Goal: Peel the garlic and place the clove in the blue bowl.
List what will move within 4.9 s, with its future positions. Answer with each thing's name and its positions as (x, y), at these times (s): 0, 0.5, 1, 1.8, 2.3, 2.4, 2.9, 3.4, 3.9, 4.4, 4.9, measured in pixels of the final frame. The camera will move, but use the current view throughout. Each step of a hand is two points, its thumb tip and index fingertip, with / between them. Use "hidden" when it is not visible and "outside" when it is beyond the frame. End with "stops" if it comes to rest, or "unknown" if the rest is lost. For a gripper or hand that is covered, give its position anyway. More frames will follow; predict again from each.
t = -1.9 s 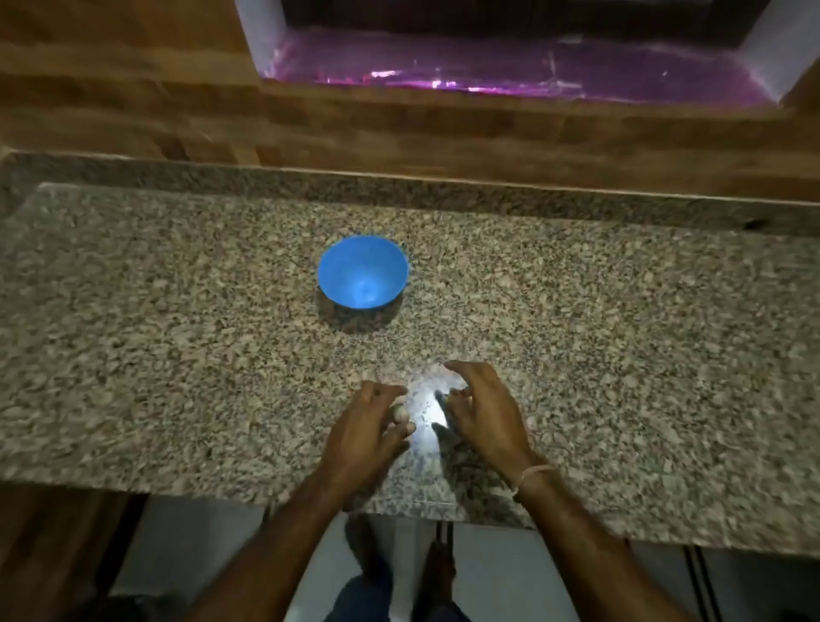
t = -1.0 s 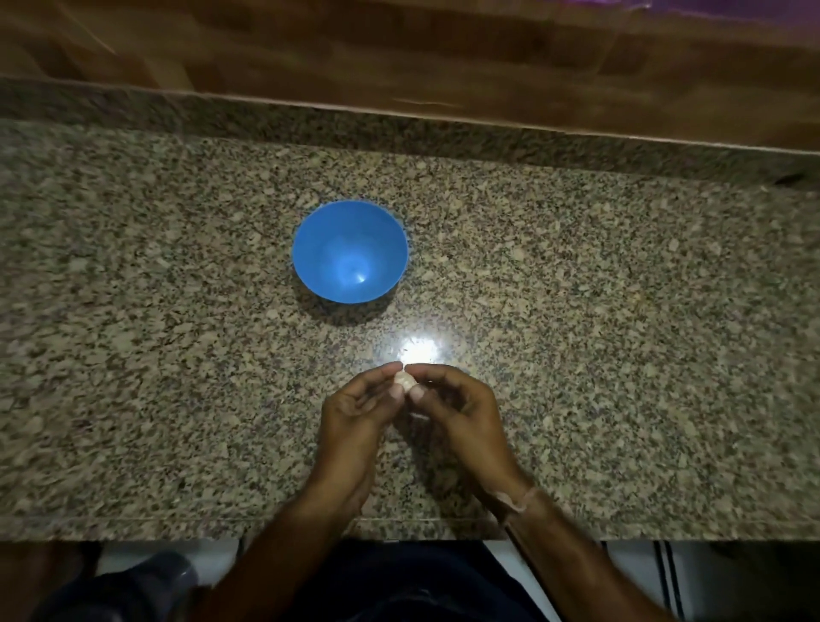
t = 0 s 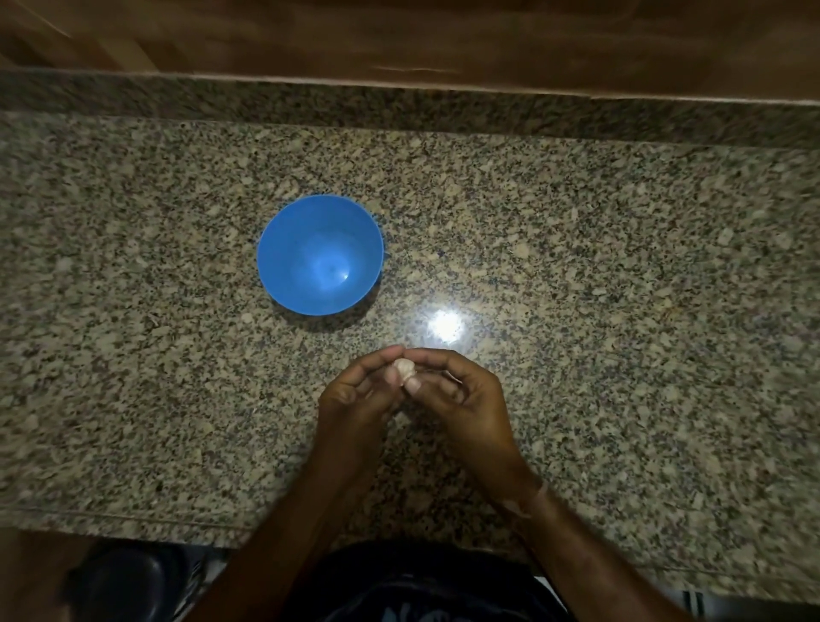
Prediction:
small garlic bulb: (404, 371) (402, 374) (395, 406) (395, 400) (402, 383) (403, 381) (414, 373) (418, 371) stops
left hand: (404, 368)/(402, 353) (391, 372)/(406, 357) (389, 402)/(397, 380) (385, 404)/(404, 372) (392, 385)/(410, 361) (395, 383)/(411, 360) (413, 367)/(426, 355) (416, 365)/(427, 353) (419, 373)/(435, 358) (419, 364)/(426, 354) (418, 372)/(429, 361)
right hand: (414, 381)/(409, 357) (416, 385)/(409, 363) (401, 411)/(393, 389) (399, 416)/(409, 400) (404, 395)/(416, 385) (406, 392)/(416, 383) (421, 385)/(427, 378) (423, 381)/(431, 377) (428, 378)/(435, 388) (427, 380)/(431, 375) (426, 381)/(431, 383)

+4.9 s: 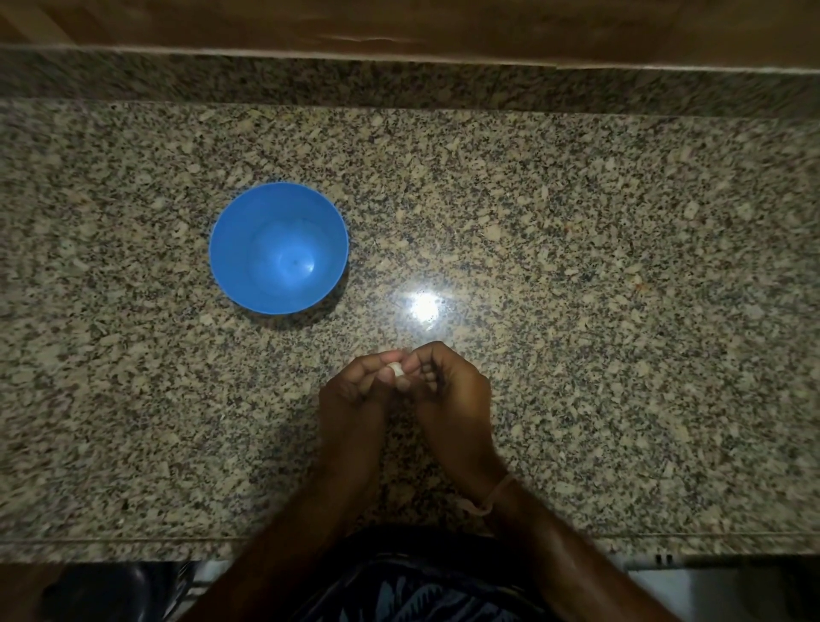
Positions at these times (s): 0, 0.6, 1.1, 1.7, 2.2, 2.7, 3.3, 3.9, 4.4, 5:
small garlic bulb: (396, 369) (395, 373) (395, 377) (395, 384) (392, 393) (381, 406) (379, 401) (372, 354) stops
garlic clove: hidden hidden hidden hidden hidden hidden (404, 396) (411, 424) (408, 423) (391, 432)
left hand: (391, 368)/(403, 355) (391, 373)/(401, 359) (392, 374)/(403, 364) (386, 381)/(396, 375) (383, 389)/(398, 385) (374, 405)/(386, 395) (377, 394)/(384, 390) (371, 424)/(346, 386) (376, 444)/(360, 399) (381, 423)/(384, 439)
right hand: (401, 376)/(406, 379) (396, 380)/(403, 379) (392, 378)/(402, 380) (404, 388)/(405, 384) (404, 394)/(391, 389) (383, 407)/(387, 409) (409, 397)/(406, 393) (424, 428)/(412, 433) (417, 421)/(409, 431) (395, 437)/(391, 429)

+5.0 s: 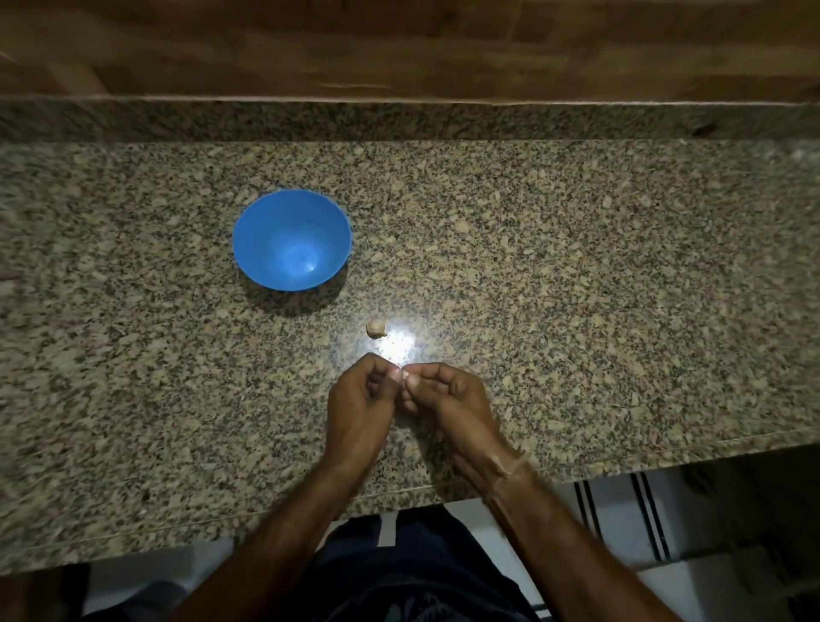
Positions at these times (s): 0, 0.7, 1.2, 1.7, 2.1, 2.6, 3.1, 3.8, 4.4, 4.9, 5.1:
garlic clove: (405, 376) (418, 362) (415, 367) (414, 360) (412, 356) (416, 352) (416, 350) (416, 351) (421, 355) (411, 364) (407, 367)
left hand: (396, 369)/(400, 381) (409, 356)/(415, 380) (405, 357)/(411, 379) (401, 350)/(412, 373) (400, 347)/(409, 366) (407, 355)/(410, 353) (409, 356)/(412, 352) (410, 355)/(415, 354) (408, 357)/(414, 359) (393, 360)/(401, 366) (397, 363)/(406, 367)
right hand: (409, 379)/(404, 375) (423, 351)/(433, 378) (419, 356)/(428, 385) (421, 356)/(414, 362) (420, 349)/(408, 365) (422, 353)/(415, 353) (422, 354)/(420, 345) (420, 354)/(417, 347) (426, 354)/(422, 352) (416, 364)/(412, 367) (415, 367)/(415, 368)

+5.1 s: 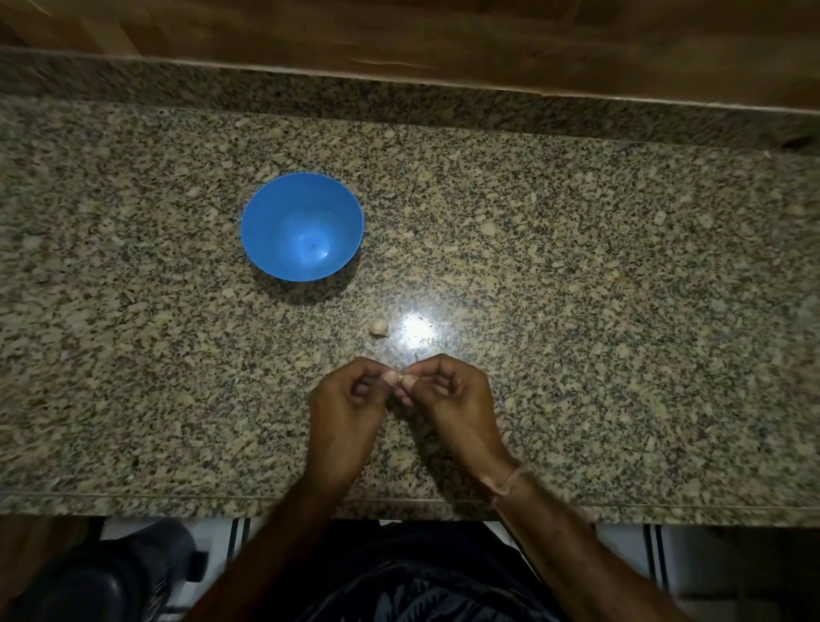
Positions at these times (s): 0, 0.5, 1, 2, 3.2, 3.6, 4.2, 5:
garlic clove: (400, 378) (372, 384) (367, 398) (380, 368) (378, 371) (381, 367) (385, 369) (392, 375)
left hand: (389, 373)/(397, 380) (364, 383)/(368, 377) (361, 393)/(364, 400) (377, 363)/(379, 365) (372, 368)/(376, 368) (376, 369)/(382, 369) (381, 364)/(385, 372) (376, 366)/(377, 387)
right hand: (409, 379)/(409, 380) (388, 388)/(380, 387) (372, 401)/(373, 397) (392, 368)/(384, 367) (383, 374)/(382, 370) (390, 373)/(386, 368) (391, 374)/(393, 369) (400, 380)/(397, 374)

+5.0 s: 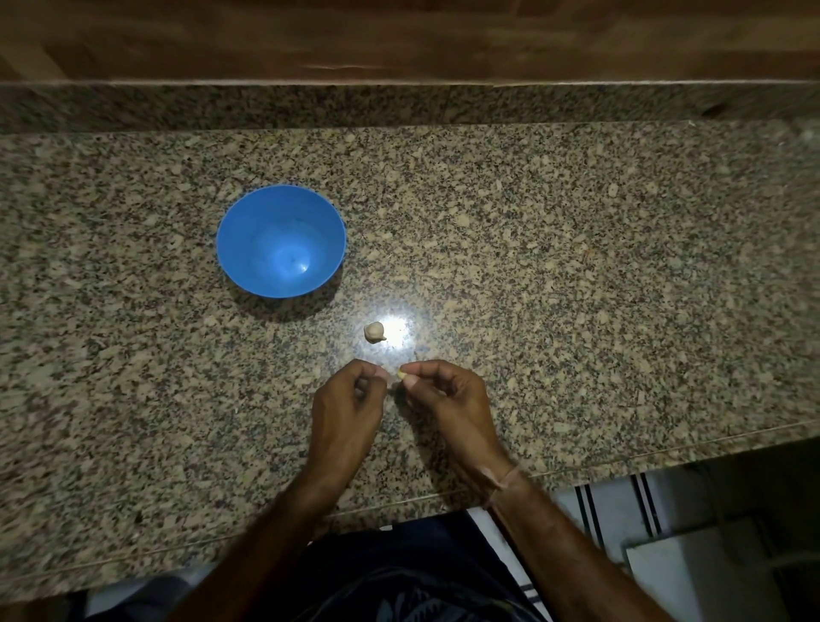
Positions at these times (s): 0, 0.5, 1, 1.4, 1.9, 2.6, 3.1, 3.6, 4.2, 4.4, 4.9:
left hand: (383, 370)/(388, 390) (392, 379)/(403, 391) (382, 372)/(391, 389) (369, 367)/(378, 381) (386, 379)/(392, 381) (377, 368)/(382, 396) (378, 368)/(380, 397) (378, 375)/(378, 404) (378, 366)/(384, 401) (381, 364)/(383, 409) (384, 368)/(387, 390)
right hand: (408, 379)/(405, 374) (408, 384)/(404, 381) (397, 391)/(395, 381) (397, 398)/(395, 385) (400, 383)/(399, 384) (393, 378)/(402, 406) (393, 388)/(402, 418) (392, 392)/(397, 403) (395, 377)/(396, 384) (396, 381)/(397, 388) (403, 386)/(400, 398)

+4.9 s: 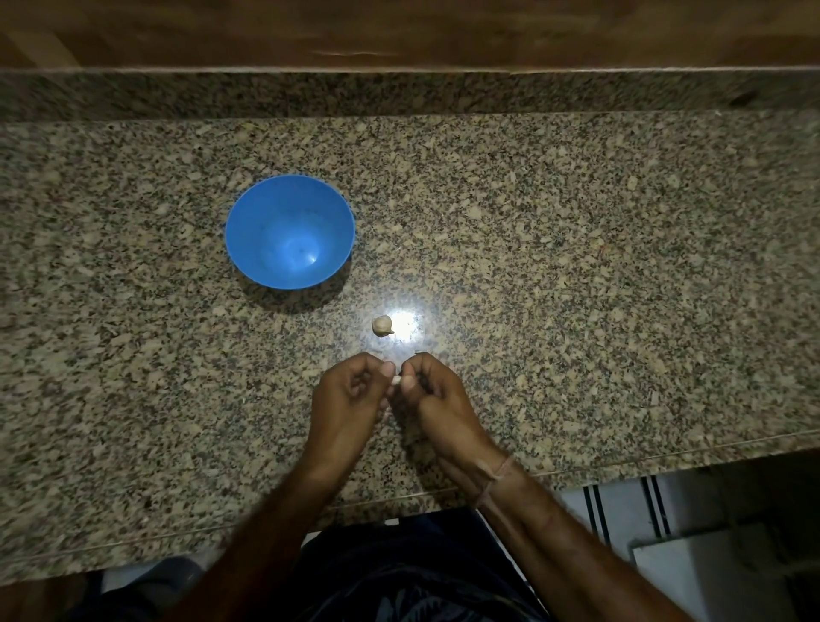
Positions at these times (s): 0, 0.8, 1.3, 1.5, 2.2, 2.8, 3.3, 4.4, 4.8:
garlic clove: (396, 380) (398, 378) (398, 370) (394, 367) (400, 368) (414, 363) (405, 365) (407, 366) (410, 372)
left hand: (390, 362)/(393, 385) (394, 380)/(403, 373) (387, 369)/(391, 362) (388, 367)/(388, 360) (385, 354)/(391, 353) (405, 364)/(409, 358) (393, 358)/(395, 370) (397, 358)/(401, 367) (381, 353)/(386, 353)
right hand: (410, 381)/(406, 393) (415, 375)/(412, 384) (414, 369)/(412, 374) (429, 374)/(410, 359) (405, 369)/(402, 367) (411, 367)/(412, 363) (411, 363)/(407, 371) (411, 366)/(408, 370) (413, 374)/(414, 370)

